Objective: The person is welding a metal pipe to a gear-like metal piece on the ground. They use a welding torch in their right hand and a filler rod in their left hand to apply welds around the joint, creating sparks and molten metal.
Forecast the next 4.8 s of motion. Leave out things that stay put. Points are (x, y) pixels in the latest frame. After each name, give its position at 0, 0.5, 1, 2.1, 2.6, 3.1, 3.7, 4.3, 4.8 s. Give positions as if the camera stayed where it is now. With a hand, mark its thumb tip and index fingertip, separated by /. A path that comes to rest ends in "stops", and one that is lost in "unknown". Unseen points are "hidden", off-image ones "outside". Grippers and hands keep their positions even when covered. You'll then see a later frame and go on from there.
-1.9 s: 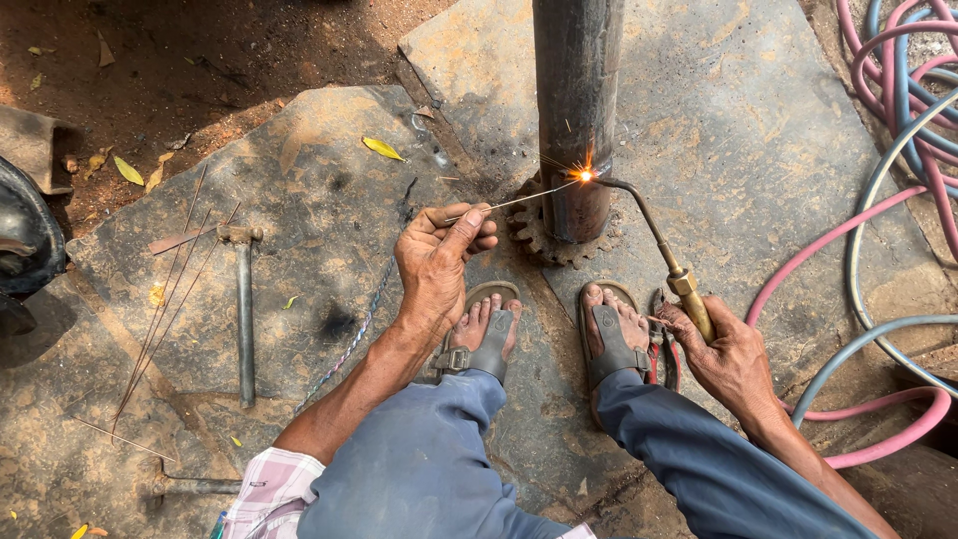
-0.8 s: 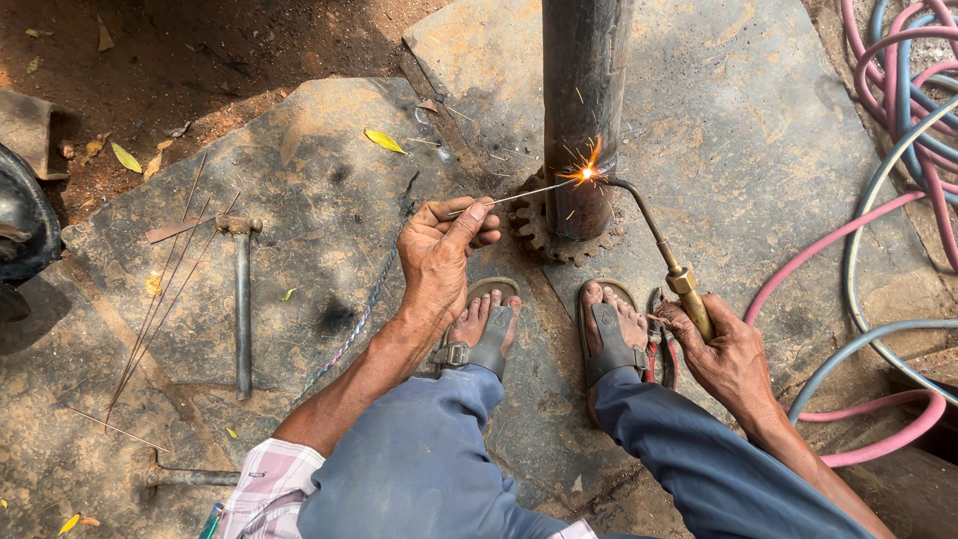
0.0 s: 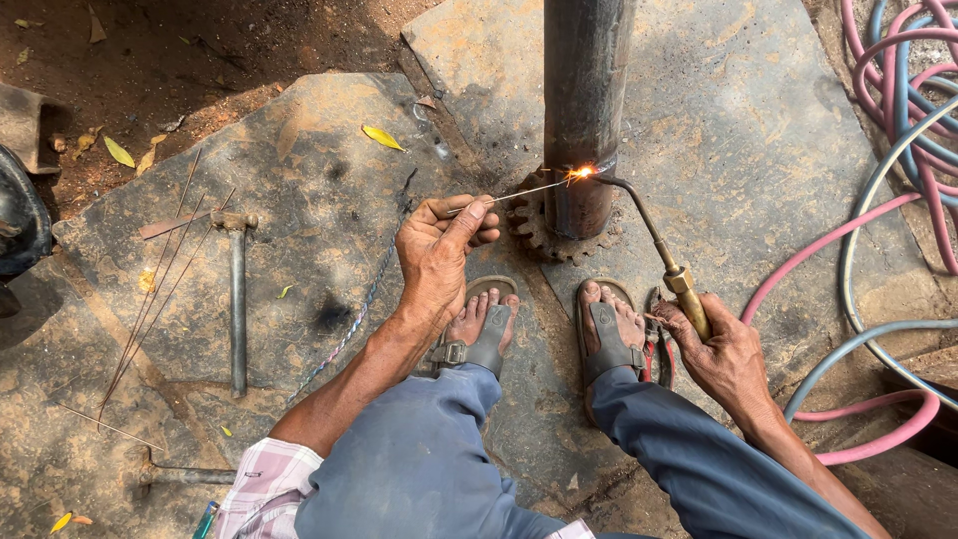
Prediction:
right hand: (668, 316)/(676, 308) (668, 314)/(676, 307) (667, 315)/(675, 306) (667, 314)/(674, 302) (666, 312)/(675, 302) (667, 312)/(675, 301) (673, 306)/(677, 286) stops

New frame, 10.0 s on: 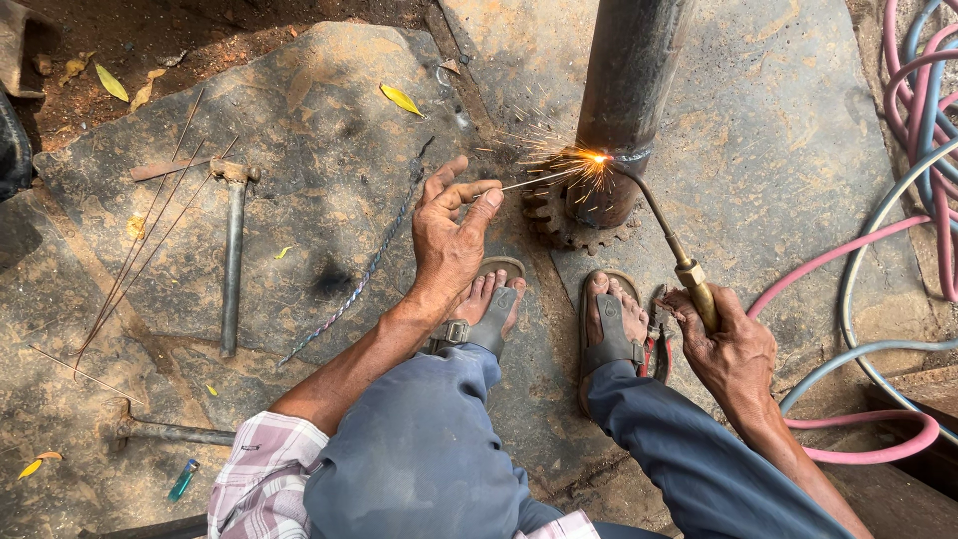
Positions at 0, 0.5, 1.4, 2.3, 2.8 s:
thin filler rod: (533, 181) (519, 176) (513, 189) (525, 176) (526, 178)
left hand: (499, 199)/(496, 191) (490, 194)/(489, 187) (482, 182)/(476, 169) (490, 185)/(485, 176) (491, 187)/(486, 179)

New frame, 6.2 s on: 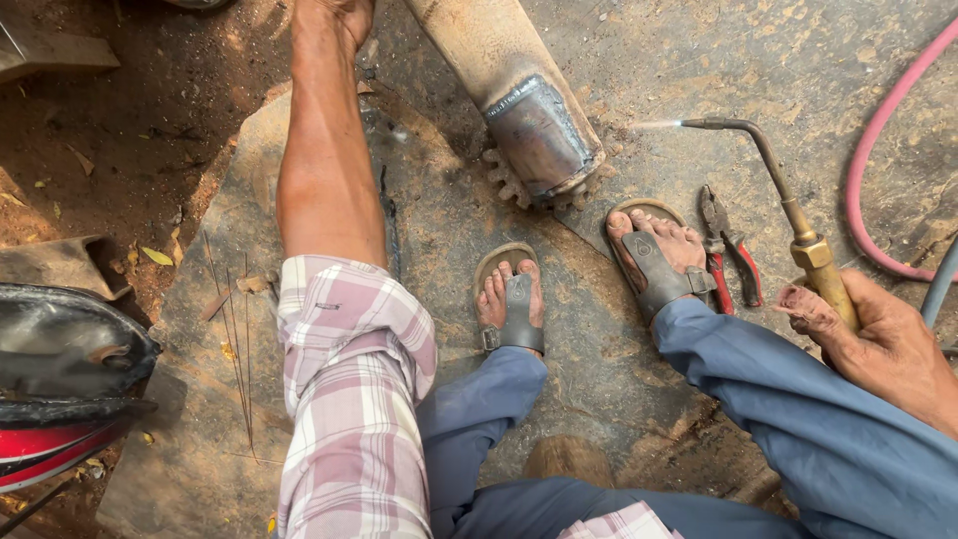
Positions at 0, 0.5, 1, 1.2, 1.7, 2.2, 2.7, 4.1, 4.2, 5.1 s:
brass welding torch: (795, 217) (740, 222) (708, 223) (698, 225) (694, 228) (690, 226) stops
thin filler rod: hidden hidden (566, 238) (592, 249) (578, 231) (555, 225) (565, 228) (566, 226) stops
right hand: (791, 304)/(788, 294) (751, 303)/(753, 306) (716, 296)/(707, 291) (711, 300)/(701, 297) (706, 301)/(711, 312) (698, 297)/(716, 308) (704, 295)/(694, 293) (696, 295)/(714, 309) stops

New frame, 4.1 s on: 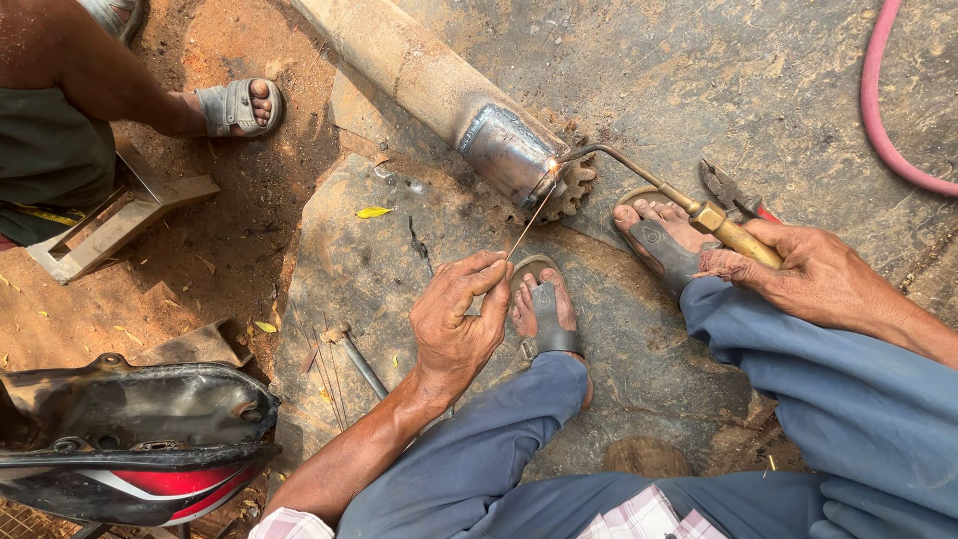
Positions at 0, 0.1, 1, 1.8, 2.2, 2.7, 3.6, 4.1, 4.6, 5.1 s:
thin filler rod: (527, 228) (526, 227) (524, 222) (525, 214) (525, 214) (523, 214) (517, 214) stops
left hand: (511, 277)/(503, 269) (511, 277)/(502, 267) (508, 273)/(498, 265) (505, 264)/(498, 254) (508, 264)/(500, 255) (507, 263)/(499, 255) (498, 259)/(491, 251) stops
right hand: (705, 264)/(735, 276) (709, 266)/(729, 277) (703, 265)/(730, 275) (701, 261)/(723, 270) (699, 263)/(712, 266) (703, 262)/(723, 269) (700, 262)/(724, 277) (704, 262)/(723, 268) (707, 260)/(717, 262) (710, 262)/(716, 259)

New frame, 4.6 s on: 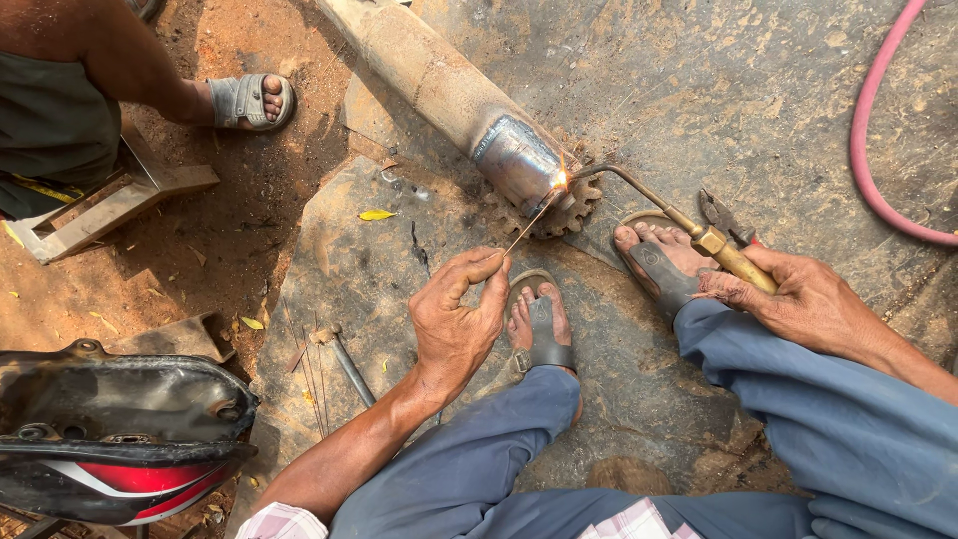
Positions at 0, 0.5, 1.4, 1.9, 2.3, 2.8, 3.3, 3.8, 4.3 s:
right hand: (706, 284)/(715, 288) (709, 287)/(714, 285) (716, 284)/(726, 289) (720, 283)/(728, 277) (724, 279)/(735, 283) (724, 280)/(737, 283) (722, 283)/(731, 278) (718, 284)/(735, 293) (710, 283)/(730, 293)

